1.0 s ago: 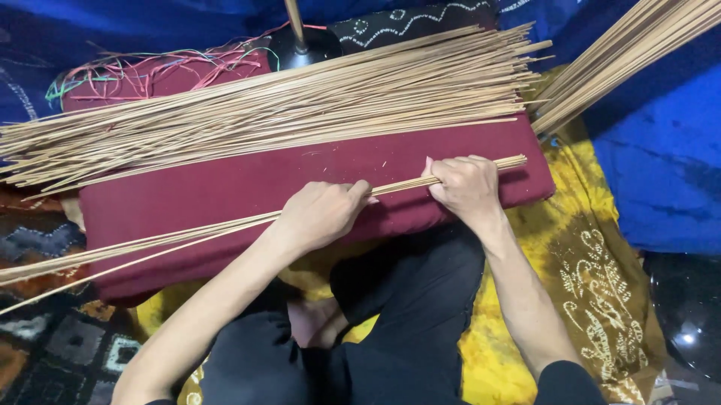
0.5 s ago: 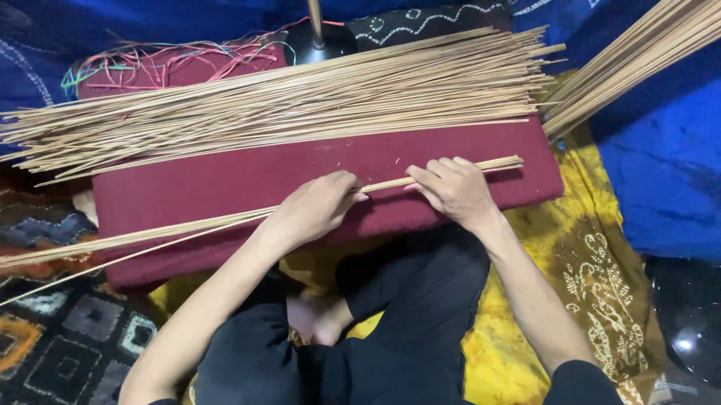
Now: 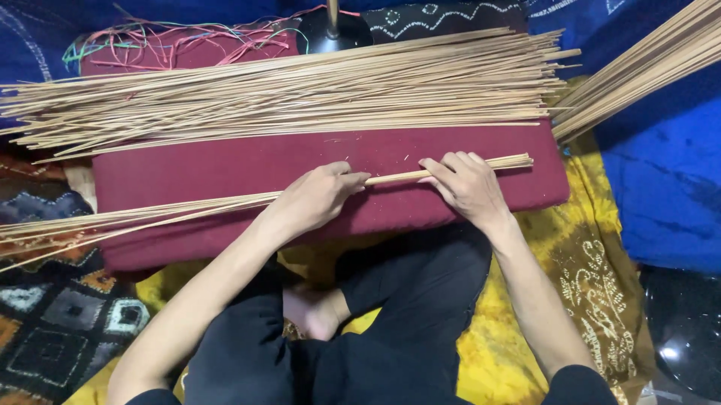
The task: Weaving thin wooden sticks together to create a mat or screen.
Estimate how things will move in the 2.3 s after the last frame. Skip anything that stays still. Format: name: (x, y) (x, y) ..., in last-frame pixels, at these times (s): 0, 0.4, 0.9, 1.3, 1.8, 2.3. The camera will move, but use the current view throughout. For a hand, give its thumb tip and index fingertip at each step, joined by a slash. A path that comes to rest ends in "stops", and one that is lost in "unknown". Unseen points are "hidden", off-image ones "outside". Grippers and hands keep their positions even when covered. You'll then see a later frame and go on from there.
left hand: (357, 184)/(366, 184) (352, 185)/(362, 168) (347, 188)/(356, 187) (337, 185)/(352, 184) (341, 197)/(350, 168) (354, 121)/(362, 108)
right hand: (425, 177)/(424, 163) (425, 177)/(424, 163) (426, 177)/(432, 174) (426, 178)/(430, 178) (420, 183)/(420, 165) (433, 128)/(433, 114)

